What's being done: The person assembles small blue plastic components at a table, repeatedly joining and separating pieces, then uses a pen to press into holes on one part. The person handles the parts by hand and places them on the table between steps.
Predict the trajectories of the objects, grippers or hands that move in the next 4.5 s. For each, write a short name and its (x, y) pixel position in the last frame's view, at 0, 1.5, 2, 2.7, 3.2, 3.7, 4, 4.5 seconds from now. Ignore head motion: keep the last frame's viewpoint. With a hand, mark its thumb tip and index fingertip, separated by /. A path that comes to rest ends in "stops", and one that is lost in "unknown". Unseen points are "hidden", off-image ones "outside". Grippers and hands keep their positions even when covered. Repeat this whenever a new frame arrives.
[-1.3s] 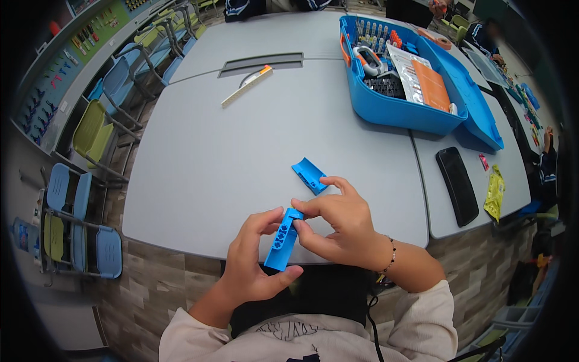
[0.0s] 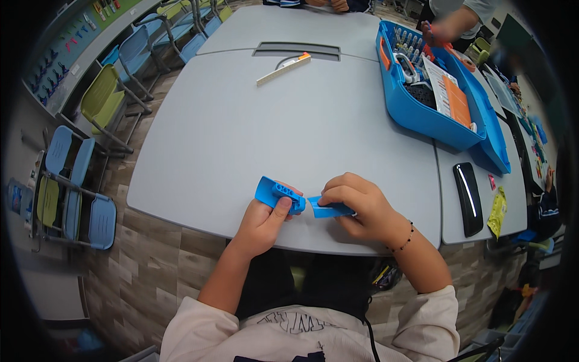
blue curved plastic panel with attached beam: (280, 195) (295, 200) (299, 201) (300, 200) stops
blue curved plastic panel: (329, 207) (325, 226) (326, 226) (329, 227) (322, 231) (319, 231) (322, 231) (325, 231)
left hand: (288, 197)/(297, 197) (297, 205)/(298, 218) (301, 205)/(298, 218) (301, 198)/(305, 217) (299, 195)/(295, 218) (301, 199)/(292, 220) (302, 200)/(293, 222) (296, 196)/(303, 216)
right hand: (339, 212)/(325, 202) (335, 228)/(317, 220) (334, 231)/(318, 221) (338, 230)/(323, 221) (328, 233)/(318, 224) (323, 233)/(322, 227) (325, 233)/(325, 227) (332, 230)/(325, 223)

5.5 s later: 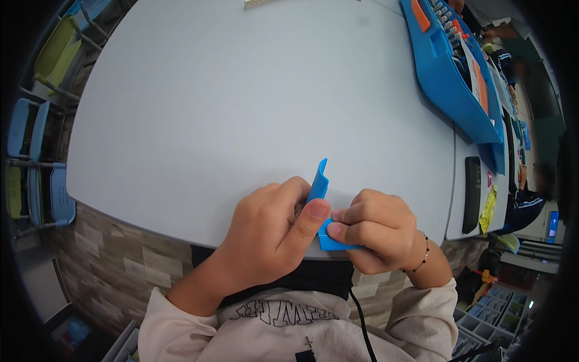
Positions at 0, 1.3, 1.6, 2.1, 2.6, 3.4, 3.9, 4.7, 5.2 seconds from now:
blue curved plastic panel with attached beam: (318, 186) (291, 192) (270, 183) (251, 164) (233, 179) (244, 172) (268, 179) (265, 176) (243, 169)
blue curved plastic panel: (337, 238) (373, 173) (354, 123) (345, 117) (332, 107) (339, 109) (494, 107) (436, 39) (436, 39)
left hand: (327, 201)/(301, 217) (270, 176)/(301, 210) (243, 166)/(286, 190) (268, 182)/(269, 166) (252, 184)/(258, 168) (264, 180)/(265, 159) (284, 179)/(292, 164) (277, 180)/(285, 168) (274, 165)/(271, 153)
right hand: (334, 231)/(345, 234) (369, 187)/(366, 170) (363, 139)/(367, 116) (356, 132)/(362, 110) (345, 128)/(353, 106) (356, 127)/(363, 108) (498, 111)/(514, 109) (410, 142)/(429, 123) (386, 148)/(391, 133)

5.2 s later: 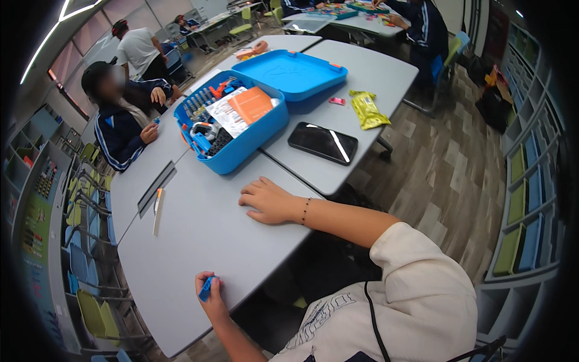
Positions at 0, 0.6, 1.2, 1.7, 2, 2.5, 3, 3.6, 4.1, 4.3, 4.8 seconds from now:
blue curved plastic panel with attached beam: (206, 289) (189, 281) (188, 296) (192, 304) (191, 306) (186, 305) (236, 322) (255, 352) (273, 356) (274, 357) (288, 356)
clear pen with blue end: hidden hidden hidden hidden hidden (401, 220) (377, 246) (291, 317) (309, 340) (318, 339) (330, 345)
left hand: (214, 278)/(211, 275) (195, 271)/(198, 267) (194, 288)/(193, 282) (192, 296)/(191, 294) (188, 295)/(184, 289) (191, 298)/(185, 287) (243, 318)/(242, 303) outside/(271, 342) outside/(278, 346) outside/(275, 346) outside/(292, 357)
right hand: (251, 213)/(245, 205) (302, 270)/(296, 258) (367, 242)/(372, 236) (368, 245)/(373, 241) (374, 237)/(375, 238) (418, 201)/(411, 217) (407, 200)/(390, 235) (312, 298)/(276, 309) (302, 357)/(292, 351) (309, 356)/(300, 353) (315, 359)/(308, 357)

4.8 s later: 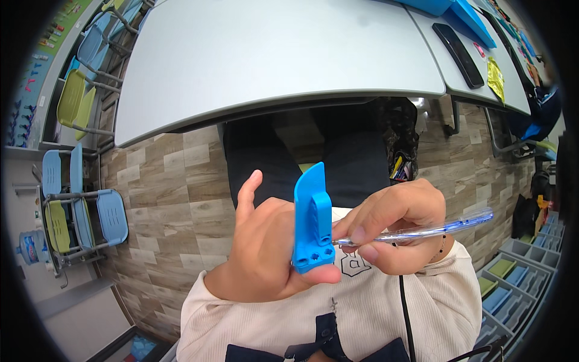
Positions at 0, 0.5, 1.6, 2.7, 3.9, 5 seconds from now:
blue curved plastic panel with attached beam: (313, 218) (326, 234) (357, 158) (350, 154) (351, 151) (358, 162)
clear pen with blue end: (413, 233) (415, 271) (415, 193) hidden hidden hidden
left hand: (347, 288)/(314, 223) (362, 281)/(316, 233) (362, 165)/(347, 173) (361, 151)/(341, 159) (361, 152)/(342, 162) (364, 174)/(349, 177)
right hand: (360, 247)/(362, 237) (355, 263)/(361, 262) (416, 185)/(407, 181) (388, 175)/(394, 163) (395, 177)/(400, 174) (396, 169)/(399, 166)

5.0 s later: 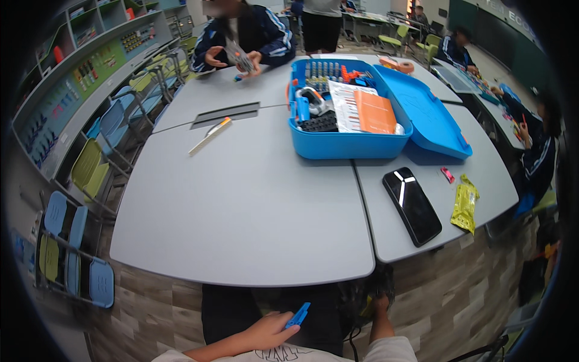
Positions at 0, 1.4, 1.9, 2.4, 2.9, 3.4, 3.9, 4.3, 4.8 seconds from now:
blue curved plastic panel with attached beam: (298, 317) (190, 318) (209, 321) (202, 313) (207, 311) (213, 316) (188, 299) (179, 287) (191, 307)
dark blue mechanical pen: hidden (248, 314) (247, 334) (239, 322) (241, 322) (241, 320) (246, 324) (294, 223) (289, 241)
small metal pen clip: hidden (226, 307) hidden hidden hidden hidden (206, 289) (204, 284) (213, 294)
left hand: (299, 328)/(289, 327) (207, 314)/(220, 296) (230, 321)/(240, 313) (224, 313)/(232, 310) (231, 313)/(236, 309) (237, 322)/(238, 316) (215, 298)/(220, 300) (201, 285)/(208, 285) (211, 298)/(222, 298)
right hand: (373, 297)/(377, 294) (276, 323)/(283, 317) (245, 325)/(231, 327) (245, 329)/(227, 327) (247, 325)/(237, 335) (247, 324)/(244, 337) (247, 322)/(245, 333) (294, 224)/(293, 213) (229, 308)/(230, 303)

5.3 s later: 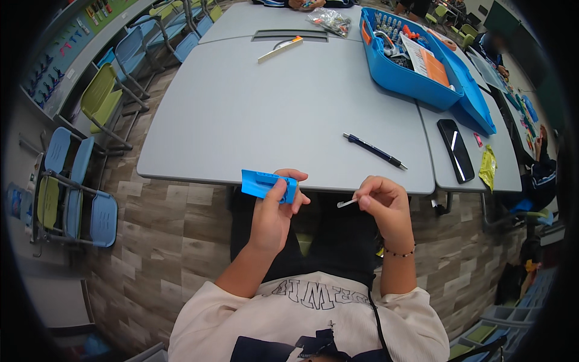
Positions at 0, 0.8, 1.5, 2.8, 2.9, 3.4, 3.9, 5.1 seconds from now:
blue curved plastic panel with attached beam: (269, 186) (304, 219) (309, 216) (326, 221) (327, 220) (329, 223) (335, 231) (308, 203)
small metal pen clip: (348, 202) (338, 224) (349, 233) (342, 240) (348, 245) (344, 243) (341, 248) (337, 221)
left hand: (279, 177)/(302, 179) (325, 240)/(336, 220) (324, 236)/(333, 218) (330, 250)/(337, 231) (331, 250)/(340, 231) (331, 256)/(338, 234) (330, 258)/(334, 239) (312, 222)/(328, 214)
right hand: (360, 198)/(359, 195) (352, 218)/(356, 208) (356, 216)/(357, 202) (353, 244)/(348, 237) (353, 246)/(349, 236) (353, 260)/(358, 250) (351, 269)/(354, 256) (338, 227)/(350, 212)

